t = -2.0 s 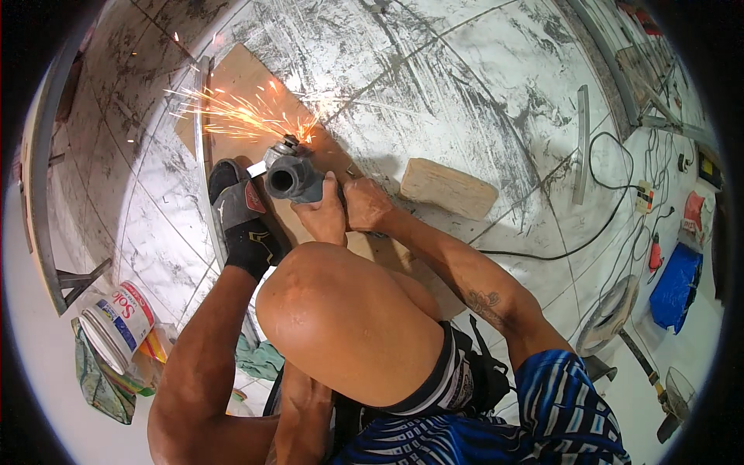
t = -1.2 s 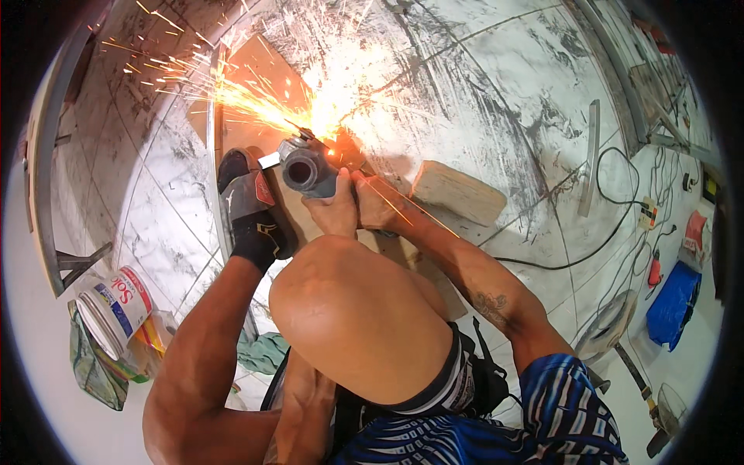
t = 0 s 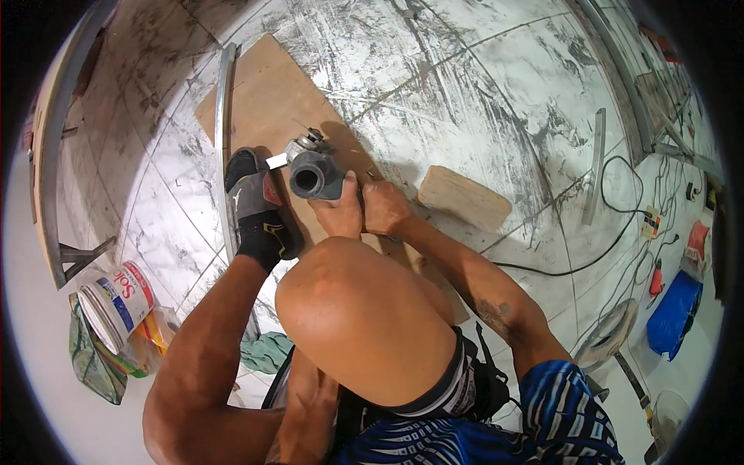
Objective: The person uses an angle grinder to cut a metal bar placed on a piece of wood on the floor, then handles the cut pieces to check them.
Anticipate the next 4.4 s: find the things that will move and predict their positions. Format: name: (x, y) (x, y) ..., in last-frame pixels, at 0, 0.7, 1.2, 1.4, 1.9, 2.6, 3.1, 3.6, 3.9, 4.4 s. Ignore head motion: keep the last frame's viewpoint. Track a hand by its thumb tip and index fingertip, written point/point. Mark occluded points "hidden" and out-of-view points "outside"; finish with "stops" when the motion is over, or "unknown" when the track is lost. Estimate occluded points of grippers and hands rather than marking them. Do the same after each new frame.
angle grinder: (320, 178) (322, 179) (323, 178) (321, 179) (322, 178) (328, 176) (327, 173) (354, 160) (420, 150) (476, 194)
left hand: (348, 174)/(328, 177) (350, 174)/(333, 176) (350, 174)/(331, 177) (348, 174)/(329, 178) (350, 174)/(332, 175) (352, 172)/(337, 177) (351, 170)/(337, 171) (316, 162)/(311, 168) (295, 155)/(276, 140) (293, 165)/(298, 152)
right hand: (354, 219)/(367, 192) (355, 217)/(366, 189) (354, 219)/(365, 184) (354, 220)/(366, 185) (349, 219)/(364, 178) (356, 218)/(369, 184) (352, 210)/(368, 178) (364, 202)/(382, 177) (406, 194)/(410, 176) (458, 247)/(457, 223)

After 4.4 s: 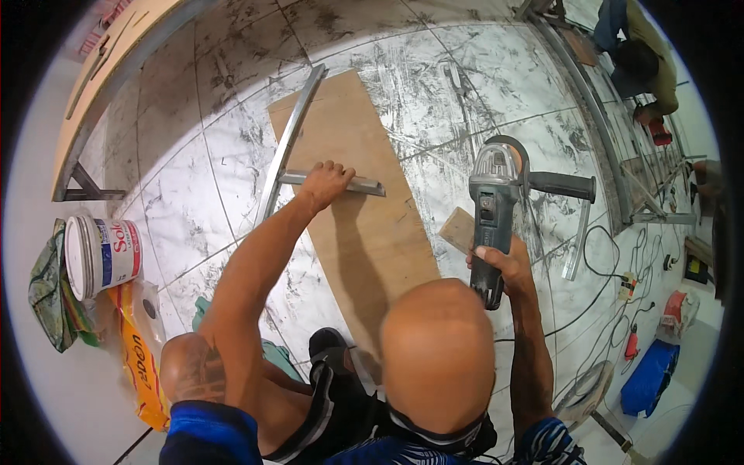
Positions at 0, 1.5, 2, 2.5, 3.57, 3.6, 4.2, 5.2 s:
angle grinder: (493, 215) (426, 185) (411, 183) (407, 182) (412, 182) (412, 183) (413, 180) (445, 189)
short square metal tube: (332, 181) (332, 162) (324, 158) (326, 159) (330, 166) (330, 166) (328, 165) (327, 143)
left hand: (332, 185)/(339, 175) (335, 174)/(325, 162) (323, 166)/(315, 155) (325, 171)/(319, 156) (332, 177)/(325, 160) (332, 178)/(324, 161) (327, 177)/(321, 161) (331, 155)/(322, 139)
right hand: (478, 251)/(474, 240) (447, 232)/(408, 218) (428, 230)/(392, 222) (424, 227)/(391, 221) (429, 223)/(396, 219) (428, 223)/(397, 219) (430, 218)/(398, 217) (452, 219)/(430, 211)

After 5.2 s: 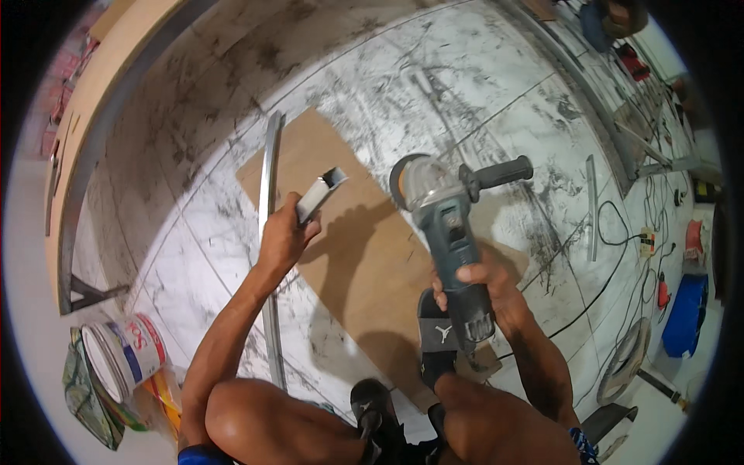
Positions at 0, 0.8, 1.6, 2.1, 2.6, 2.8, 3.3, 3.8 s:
angle grinder: (449, 237) (394, 254) (365, 242) (363, 249) (366, 255) (369, 256) stops
short square metal tube: (307, 206) outside (504, 7) (487, 15) (455, 10) (448, 9) (445, 22) (467, 18)
left hand: (315, 218)/(300, 203) outside outside outside outside (496, 1)/(476, 8) (488, 18)/(465, 11) (506, 13)/(483, 1)
right hand: (464, 275)/(437, 263) (406, 290)/(420, 256) (388, 268)/(397, 238) (387, 272)/(393, 243) (381, 281)/(394, 253) (383, 285)/(397, 255) stops

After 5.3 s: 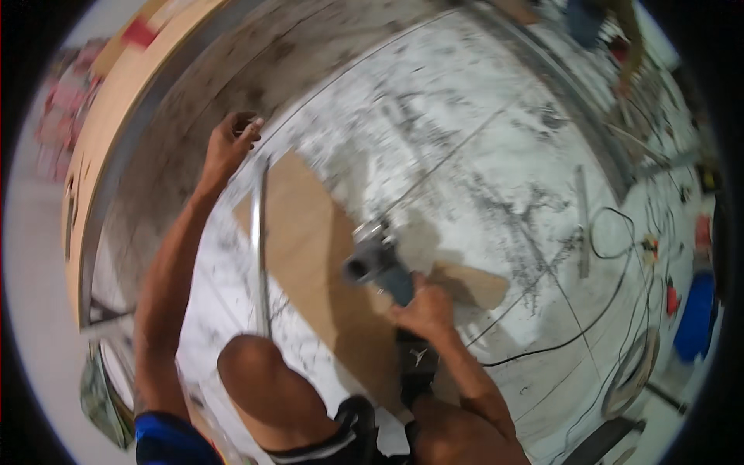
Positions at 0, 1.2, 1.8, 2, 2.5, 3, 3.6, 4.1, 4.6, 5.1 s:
angle grinder: (387, 273) (382, 288) (379, 294) (370, 295) (367, 297) (379, 300) (380, 290) (380, 291) (379, 272) (399, 270)
long square metal tube: (258, 262) (258, 306) (261, 297) (269, 291) (259, 268) (316, 259) (345, 283) stops
left hand: (263, 126)/(255, 121) (267, 301)/(273, 290) (276, 295)/(267, 283) (287, 287)/(269, 268) (265, 214)/(247, 202) (317, 231)/(294, 224) (355, 273)/(338, 262) (371, 307)/(347, 279) (363, 320)/(339, 288) (360, 320)/(336, 285)
right hand: (395, 306)/(415, 281) (381, 321)/(397, 296) (380, 328)/(395, 300) (371, 328)/(384, 302) (374, 336)/(393, 302) (378, 337)/(394, 311) (379, 330)/(400, 301) (381, 329)/(408, 292) (377, 306)/(396, 278) (394, 297)/(409, 274)

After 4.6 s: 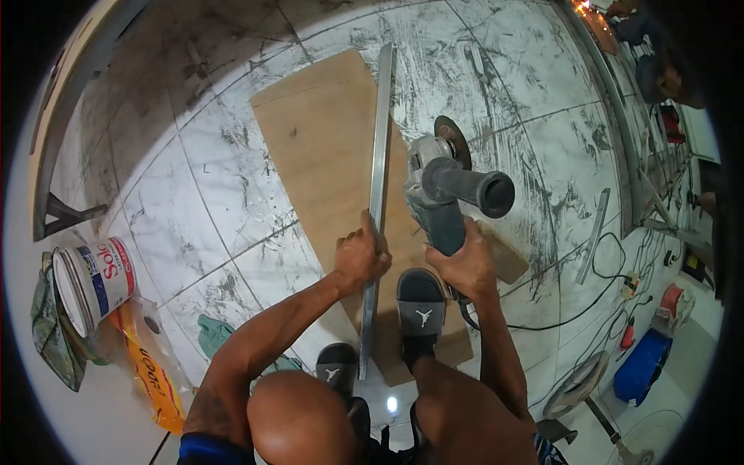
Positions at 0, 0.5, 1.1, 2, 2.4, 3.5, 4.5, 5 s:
angle grinder: (438, 212) (459, 216) (452, 216) (369, 191) (363, 180) (371, 170) (375, 171) (370, 177)
long square metal tube: (377, 209) (379, 213) (383, 209) (377, 232) stops
left hand: (381, 257)/(363, 214) (378, 256)/(361, 211) (387, 241)/(372, 203) (351, 211)/(334, 174) (343, 196)/(328, 169) (399, 175)/(367, 185) (402, 177)/(376, 190) (389, 191)/(379, 182)
right hand: (430, 249)/(452, 223) (450, 244)/(466, 224) (443, 255)/(464, 229) (376, 234)/(399, 212) (375, 222)/(399, 199) (397, 216)/(410, 201) (405, 219)/(414, 203) (392, 223)/(411, 202)

